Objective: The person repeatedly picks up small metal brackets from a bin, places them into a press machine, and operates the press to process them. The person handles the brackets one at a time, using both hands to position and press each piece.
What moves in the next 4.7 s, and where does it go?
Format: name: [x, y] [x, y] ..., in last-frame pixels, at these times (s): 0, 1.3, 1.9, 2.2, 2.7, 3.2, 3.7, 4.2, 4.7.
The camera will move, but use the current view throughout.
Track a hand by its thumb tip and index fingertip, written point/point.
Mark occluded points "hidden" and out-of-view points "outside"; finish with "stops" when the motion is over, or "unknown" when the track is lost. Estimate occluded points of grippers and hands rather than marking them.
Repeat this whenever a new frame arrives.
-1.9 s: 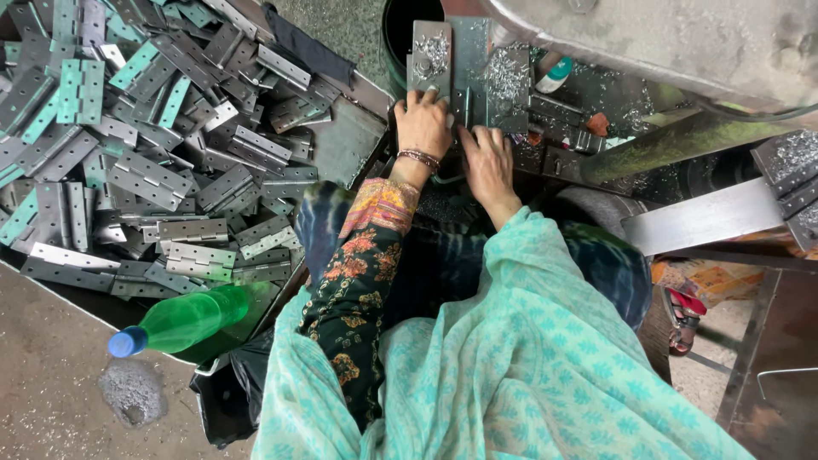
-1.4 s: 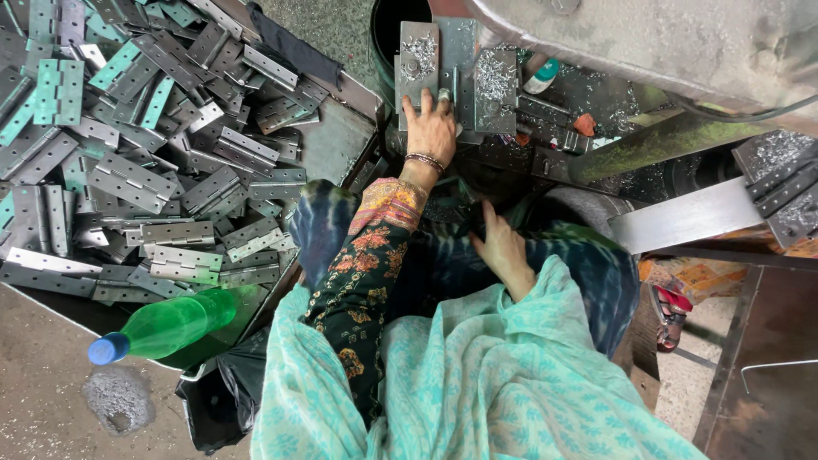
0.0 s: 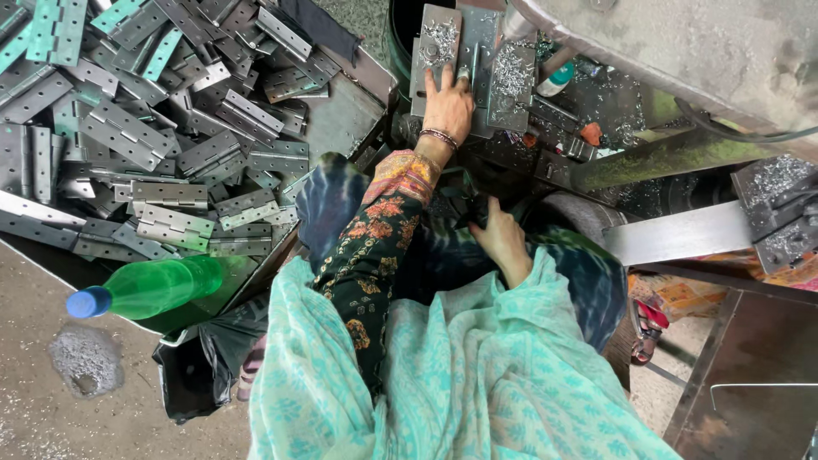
steel butt hinge: [474, 65] [481, 39] [479, 33] [471, 26] stops
press lever with black grip: [479, 211] [481, 210] [481, 207] [492, 188] [498, 183] stops
left hand: [464, 108]/[464, 99] [469, 99]/[465, 87] [474, 97]/[471, 68] [349, 102]/[347, 85] [300, 189]/[301, 164] [312, 178]/[302, 148] [290, 166]/[287, 148] [317, 184]/[299, 155] [305, 175]/[299, 143]
right hand: [471, 227]/[493, 197] [470, 226]/[488, 201] [465, 222]/[485, 198] [467, 216]/[489, 198] [461, 214]/[479, 196] [459, 216]/[477, 197] [462, 215]/[479, 195] stops

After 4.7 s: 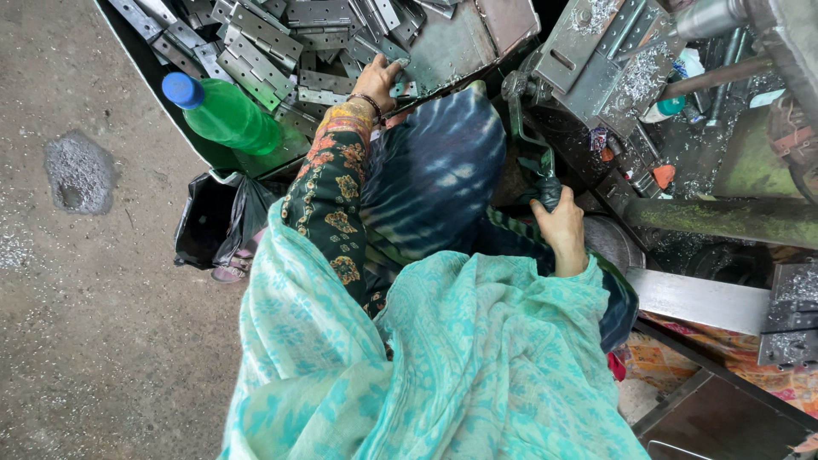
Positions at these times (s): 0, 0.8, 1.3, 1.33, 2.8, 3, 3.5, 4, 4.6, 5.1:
steel butt hinge: [400, 88] [400, 79] [567, 103] [588, 125] [616, 261] [614, 265] [592, 263] outside outside [619, 220]
press lever with black grip: [548, 194] [540, 190] [518, 190] [518, 190] [518, 190] [518, 190] [518, 190] [518, 190] [518, 190] hidden
left hand: [393, 99]/[403, 65] [400, 94]/[405, 57] [557, 106]/[569, 53] [564, 124]/[577, 73] [589, 258]/[599, 225] [590, 264]/[600, 232] [596, 266]/[607, 228] [573, 248]/[588, 225] [579, 238]/[593, 216] [601, 229]/[612, 206]
right hand: [533, 201]/[557, 186] [529, 198]/[555, 187] [571, 183]/[620, 150] [576, 186]/[630, 154] [600, 312]/[624, 285] [598, 312]/[625, 284] [576, 288]/[584, 264] outside [807, 292]/[799, 273] [608, 254]/[618, 232]

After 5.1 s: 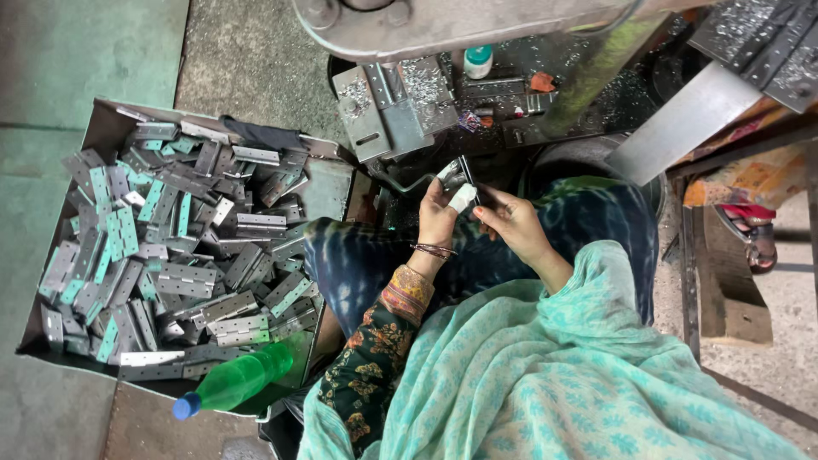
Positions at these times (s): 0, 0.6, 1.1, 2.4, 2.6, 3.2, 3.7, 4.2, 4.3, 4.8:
steel butt hinge: [467, 179] [464, 171] [428, 153] [404, 109] [403, 102] [408, 94] [407, 94] [404, 92] [401, 90] [402, 85]
left hand: [468, 194]/[460, 172] [455, 169]/[441, 144] [414, 154]/[393, 139] [417, 140]/[413, 135] [417, 137]/[411, 129] [407, 119]/[405, 114] [409, 123]/[407, 114] [403, 118]/[400, 109] [401, 113]/[398, 105] [410, 120]/[403, 106]
right hand: [477, 210]/[475, 187] [476, 183]/[469, 177] [449, 153]/[441, 160] [470, 231]/[475, 196] [469, 230]/[473, 196] [471, 230]/[476, 195] [471, 231]/[477, 196] [476, 222]/[479, 186] stops

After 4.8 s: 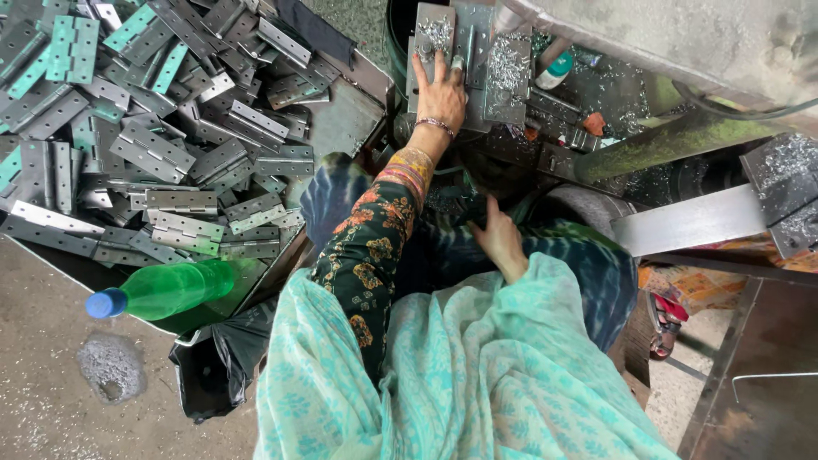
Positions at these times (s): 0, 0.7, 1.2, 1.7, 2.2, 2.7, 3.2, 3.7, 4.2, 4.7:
steel butt hinge: [470, 55] [466, 51] [469, 42] [469, 52] [464, 107] [489, 120] [502, 114] [462, 91] [467, 73] [466, 66]
press lever with black grip: [478, 212] [470, 216] [470, 218] [478, 203] [481, 201] [494, 186] [488, 198] [481, 209] [475, 219] [482, 210]
left hand: [462, 94]/[458, 77] [463, 102]/[456, 81] [465, 90]/[461, 70] [464, 103]/[457, 91] [450, 143]/[455, 125] [473, 137]/[475, 123] [458, 102]/[459, 76] [460, 123]/[453, 105] [461, 107]/[456, 103] [460, 100]/[458, 92]
right hand: [469, 223]/[490, 190] [461, 223]/[482, 196] [462, 226]/[484, 200] [473, 218]/[492, 189] [476, 217]/[497, 186] [489, 186]/[501, 167] [517, 130]/[529, 117] [468, 155]/[471, 120] [468, 230]/[491, 201] [476, 227]/[496, 201]

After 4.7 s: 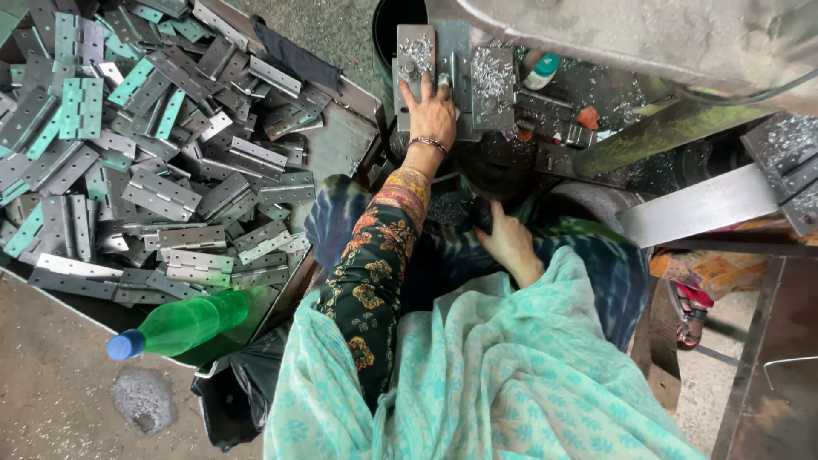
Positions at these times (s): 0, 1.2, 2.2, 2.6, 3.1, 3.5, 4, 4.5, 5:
steel butt hinge: [452, 77] [451, 55] [448, 53] [448, 53] [448, 53] [448, 53] [448, 53] [448, 53] hidden
steel butt hinge: hidden hidden hidden [274, 207] [411, 103] [455, 119] [450, 102] [447, 89] [442, 95]
press lever with black grip: [482, 216] [476, 217] [471, 219] [473, 217] [476, 220] [480, 220] [478, 211] [472, 228] [463, 231]
left hand: [450, 111]/[447, 103] [452, 108]/[441, 92] [290, 205]/[289, 197] [275, 219]/[272, 200] [394, 127]/[408, 94] [428, 146]/[454, 128] [447, 134]/[439, 125] stops
right hand: [477, 233]/[495, 206] [470, 230]/[488, 207] [461, 234]/[478, 221] [461, 231]/[478, 216] [468, 234]/[485, 212] [472, 234]/[490, 206] [471, 226]/[497, 214] [461, 238]/[483, 218] [455, 235]/[474, 217]

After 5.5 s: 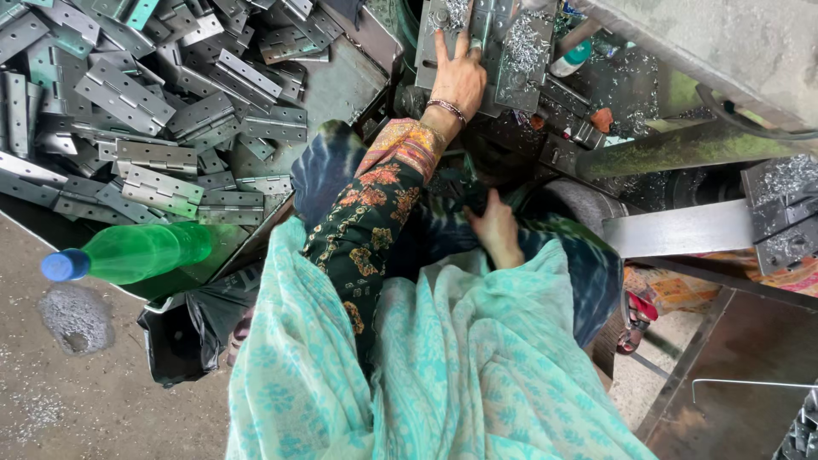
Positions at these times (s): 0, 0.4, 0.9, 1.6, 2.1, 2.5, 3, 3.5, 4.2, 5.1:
steel butt hinge: [486, 36] [488, 35] [487, 16] [486, 25] [492, 15] [480, 35] [474, 75] [509, 94] [475, 81] [480, 53]
left hand: [471, 81]/[470, 74] [471, 74]/[469, 67] [475, 66]/[473, 54] [471, 72]/[472, 48] [473, 65]/[476, 39] [468, 88]/[464, 69] [460, 115]/[461, 97] [482, 83]/[481, 76] [473, 111]/[471, 74] [481, 89]/[468, 71]
right hand: [465, 209]/[488, 193] [464, 208]/[487, 193] [459, 203]/[481, 187] [458, 206]/[481, 186] [456, 211]/[481, 190] [464, 206]/[487, 187] [467, 201]/[491, 183] [508, 143]/[521, 126] [475, 137]/[483, 100] [469, 214]/[495, 173]

